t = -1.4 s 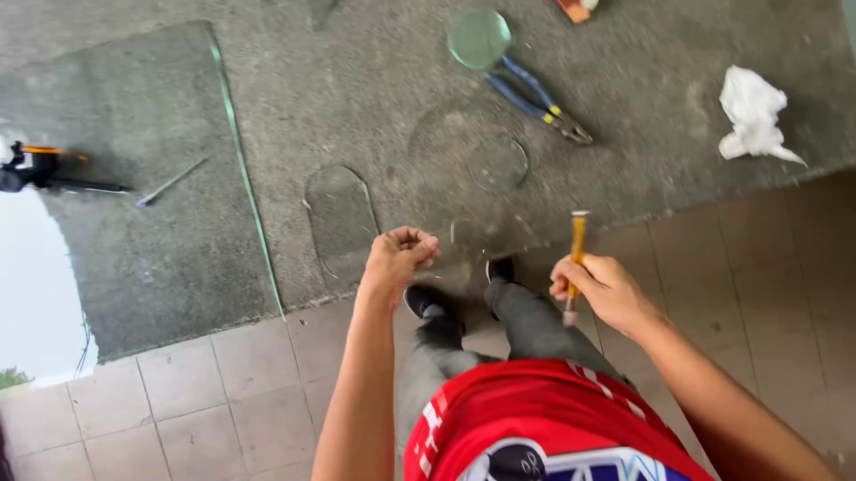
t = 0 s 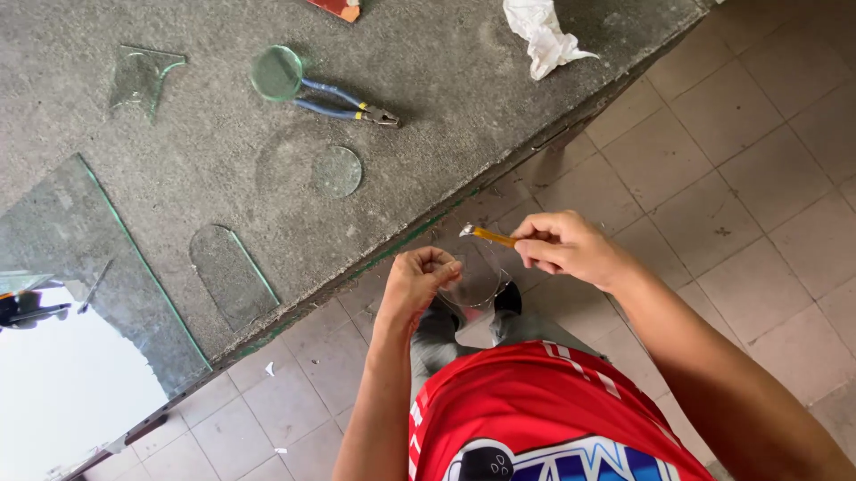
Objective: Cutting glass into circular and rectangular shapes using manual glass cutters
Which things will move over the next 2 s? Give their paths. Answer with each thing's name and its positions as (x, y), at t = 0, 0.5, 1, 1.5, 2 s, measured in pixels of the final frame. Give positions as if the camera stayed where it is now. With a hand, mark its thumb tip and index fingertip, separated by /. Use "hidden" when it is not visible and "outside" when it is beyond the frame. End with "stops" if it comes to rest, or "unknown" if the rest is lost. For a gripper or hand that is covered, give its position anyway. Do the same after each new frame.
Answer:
yellow-handled glass cutter: (506, 240) (522, 237) (523, 235) (538, 257) (463, 247)
clear round glass piece: (471, 275) (447, 249) (461, 251) (349, 214) (304, 190)
left hand: (462, 263)/(459, 263) (440, 255)/(429, 248) (455, 247)/(445, 242) (353, 222)/(342, 223) (300, 261)/(291, 255)
right hand: (517, 244)/(515, 253) (536, 248)/(528, 250) (536, 242)/(532, 236) (548, 275)/(547, 273) (453, 262)/(455, 273)

